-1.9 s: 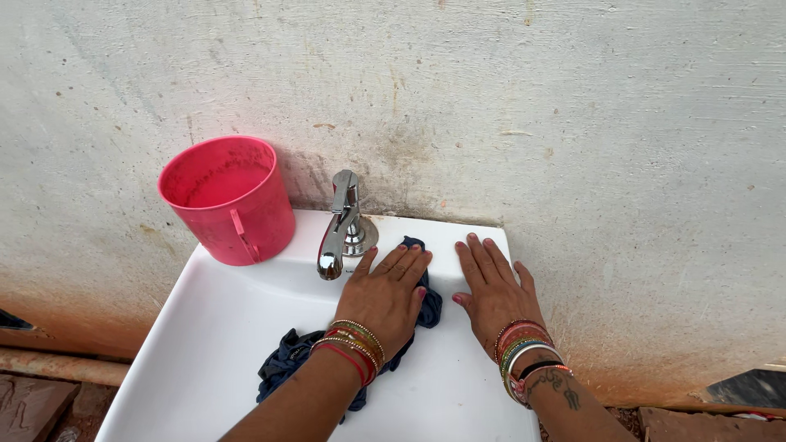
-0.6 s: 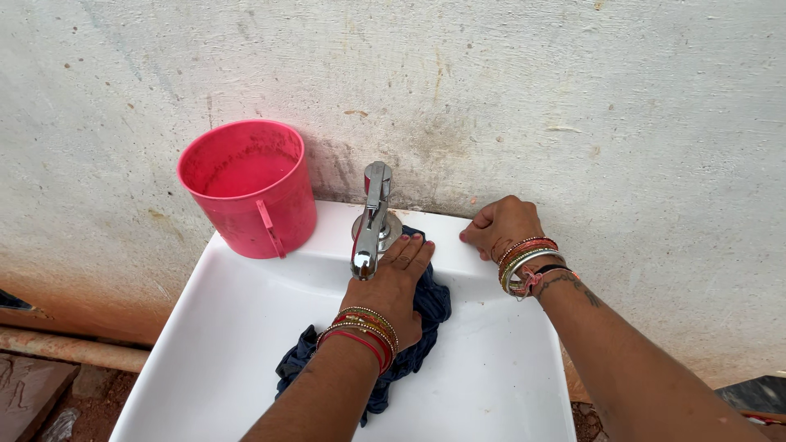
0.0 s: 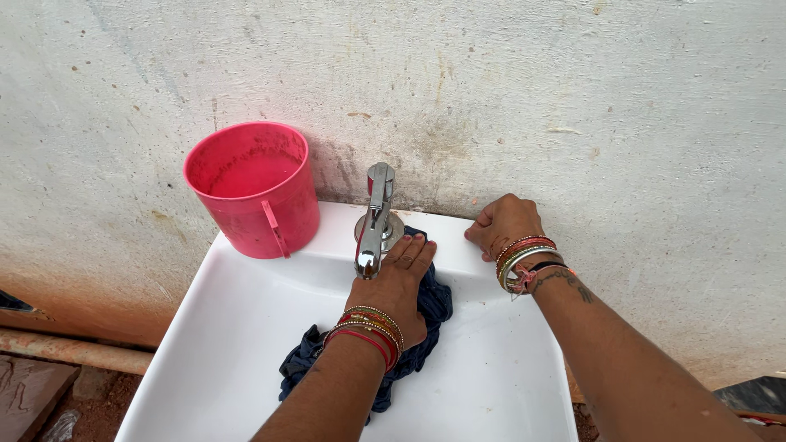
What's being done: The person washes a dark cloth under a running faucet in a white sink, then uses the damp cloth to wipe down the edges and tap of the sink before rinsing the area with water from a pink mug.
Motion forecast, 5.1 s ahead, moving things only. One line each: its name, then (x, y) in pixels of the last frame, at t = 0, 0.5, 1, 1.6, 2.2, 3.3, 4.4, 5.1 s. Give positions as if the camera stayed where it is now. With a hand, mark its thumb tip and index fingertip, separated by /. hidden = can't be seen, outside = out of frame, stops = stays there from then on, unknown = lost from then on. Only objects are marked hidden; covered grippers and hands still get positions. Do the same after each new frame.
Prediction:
dark blue cloth: (409, 344) (325, 356) (333, 348) (317, 356) (391, 343) (381, 339) (388, 347) (369, 341)
left hand: (409, 318)/(430, 242) (442, 244)/(427, 207) (444, 241)/(413, 207) (417, 297)/(374, 241) (406, 282)/(367, 232) (402, 273)/(359, 205) (406, 299)/(360, 239) (375, 303)/(345, 232)
right hand: (469, 233)/(479, 235) (481, 264)/(477, 233) (488, 274)/(496, 224) (492, 285)/(499, 228) (488, 284)/(498, 231) (477, 286)/(474, 227) stops

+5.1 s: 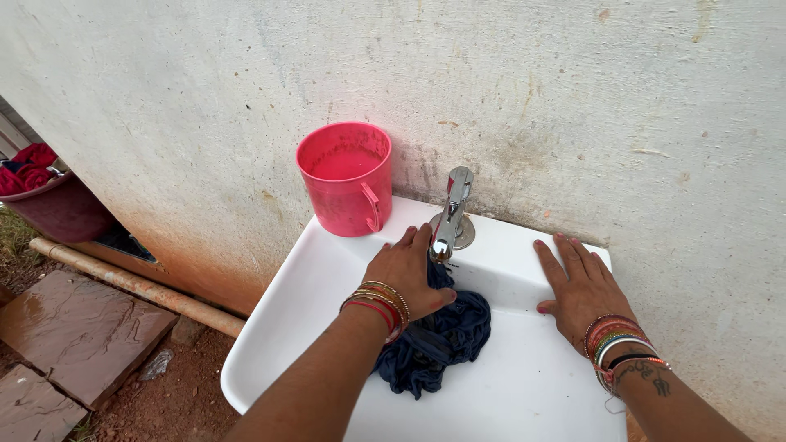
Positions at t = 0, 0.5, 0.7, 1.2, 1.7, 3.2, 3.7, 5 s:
dark blue cloth: (432, 334) (409, 339) (404, 339) (438, 331) (428, 340) (430, 334) (430, 341) (433, 332)
left hand: (444, 298)/(424, 231) (321, 307)/(345, 267) (322, 314)/(343, 267) (328, 314)/(343, 276) (329, 312)/(345, 276) (332, 308)/(344, 274) stops
right hand: (538, 302)/(541, 243) (459, 296)/(474, 262) (411, 296)/(410, 277) (510, 244)/(510, 255) (456, 285)/(475, 231) (472, 286)/(473, 216) (482, 311)/(474, 243) (476, 223)/(480, 217)

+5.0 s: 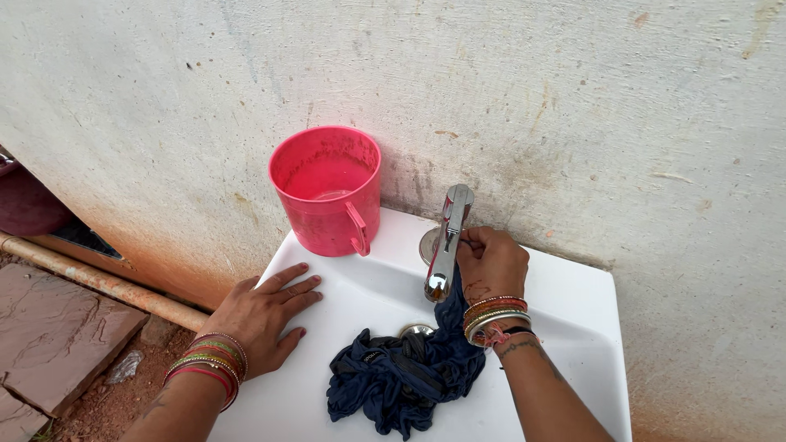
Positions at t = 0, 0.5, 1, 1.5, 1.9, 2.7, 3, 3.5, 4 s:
dark blue cloth: (413, 366) (414, 368) (418, 365) (417, 367) (413, 372) (442, 369) (437, 349) (430, 355) (394, 360)
left hand: (300, 334)/(316, 294) (300, 335)/(317, 295) (302, 334)/(321, 295) (302, 335)/(319, 295) (327, 323)/(337, 303) (473, 305)/(458, 304) (418, 277)/(413, 261) (461, 245)/(439, 203) (495, 264)/(434, 214)
right hand: (464, 242)/(469, 235) (462, 257)/(468, 255) (461, 234)/(467, 230) (464, 246)/(470, 247) (466, 261)/(467, 254) (477, 247)/(476, 249) (473, 255)/(476, 240) (468, 261)/(470, 238) (506, 259)/(484, 236)

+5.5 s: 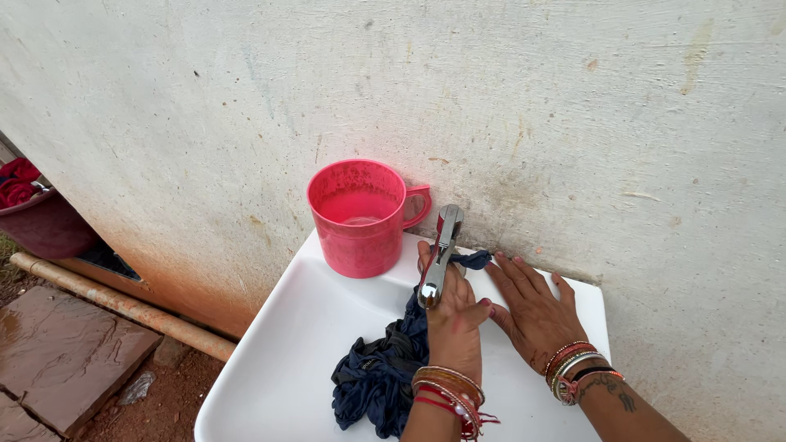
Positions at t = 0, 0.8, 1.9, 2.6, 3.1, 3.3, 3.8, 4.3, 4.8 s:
dark blue cloth: (387, 365) (425, 364) (427, 371) (409, 376) (385, 366) (397, 366) (392, 363) (395, 352) (391, 356)
pink plastic mug: (357, 219) (357, 219) (357, 219) (349, 207) (480, 94) (614, 216) (557, 268) (571, 273) (571, 273)
left hand: (487, 311)/(424, 243) (451, 252)/(437, 231) (452, 270)/(436, 227) (408, 312)/(396, 281) (395, 249)/(387, 200) (392, 246)/(406, 204) (397, 253)/(403, 209) (433, 302)/(432, 227) (407, 325)/(411, 248)
right hand: (488, 307)/(490, 262) (491, 302)/(493, 259) (488, 302)/(492, 259) (372, 249)/(362, 226) (480, 142)/(502, 137) (618, 243)/(616, 228) (580, 306)/(573, 248) (443, 274)/(466, 258) (452, 260)/(462, 263)

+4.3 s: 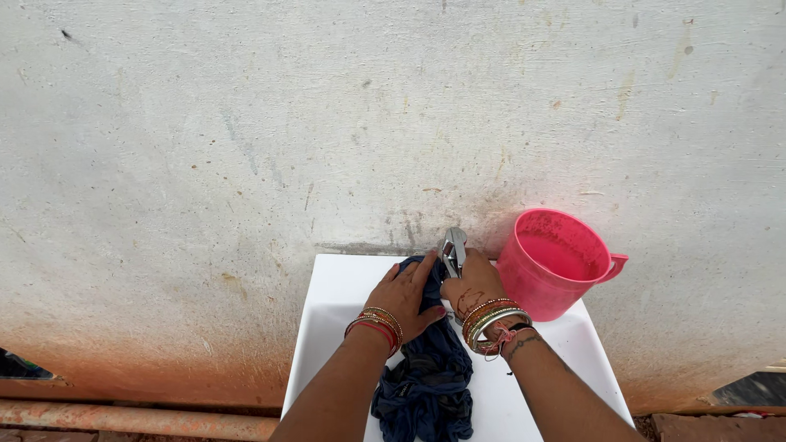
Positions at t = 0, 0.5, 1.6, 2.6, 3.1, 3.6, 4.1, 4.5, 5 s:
dark blue cloth: (426, 366) (428, 371) (431, 376) (444, 388) (445, 366) (438, 374) (447, 383) (457, 403) (438, 375)
left hand: (446, 313)/(426, 247) (432, 340)/(416, 271) (435, 293)/(429, 249) (453, 262)/(444, 252) (430, 222)/(469, 237) (433, 259)/(432, 244) (460, 226)/(466, 217) (456, 268)/(449, 241) (439, 224)/(454, 220)
right hand: (447, 286)/(459, 266) (453, 273)/(459, 272) (444, 279)/(445, 228) (449, 234)/(459, 224) (482, 236)/(474, 242) (474, 245)/(470, 249) (480, 253)/(471, 240) (469, 253)/(467, 234) (464, 252)/(468, 238)

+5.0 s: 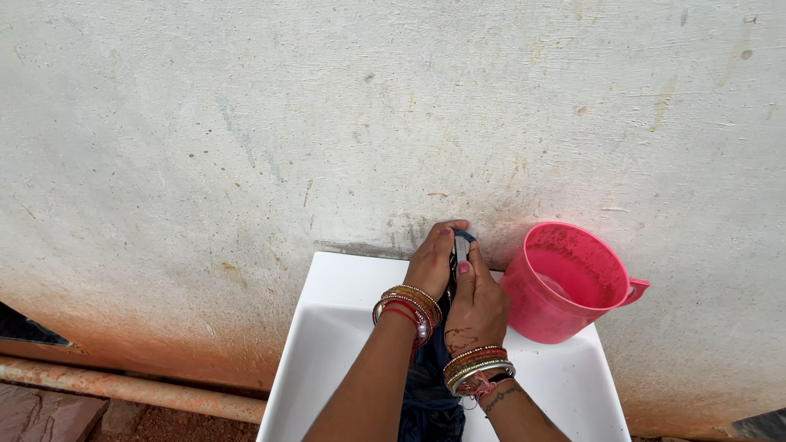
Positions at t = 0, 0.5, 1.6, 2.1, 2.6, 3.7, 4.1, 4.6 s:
dark blue cloth: (430, 387) (441, 389) (432, 395) (436, 412) (444, 412) (409, 396) (408, 399) (425, 400)
pink plastic mug: (565, 281) (565, 281) (565, 281) (565, 281) (567, 258) (327, 249) (342, 244) (359, 266)
left hand: (443, 227)/(460, 223) (431, 269)/(435, 242) (434, 237)/(454, 252) (450, 306)/(451, 289) (397, 321)/(397, 290) (328, 350)/(318, 317) (325, 354)/(321, 314) (358, 325)/(331, 279)
right hand: (467, 261)/(474, 244) (469, 259)/(473, 242) (472, 258)/(464, 247) (472, 255)/(451, 297) (548, 291)/(550, 282) (327, 293)/(327, 262) (314, 276)/(318, 259) (389, 310)/(385, 312)

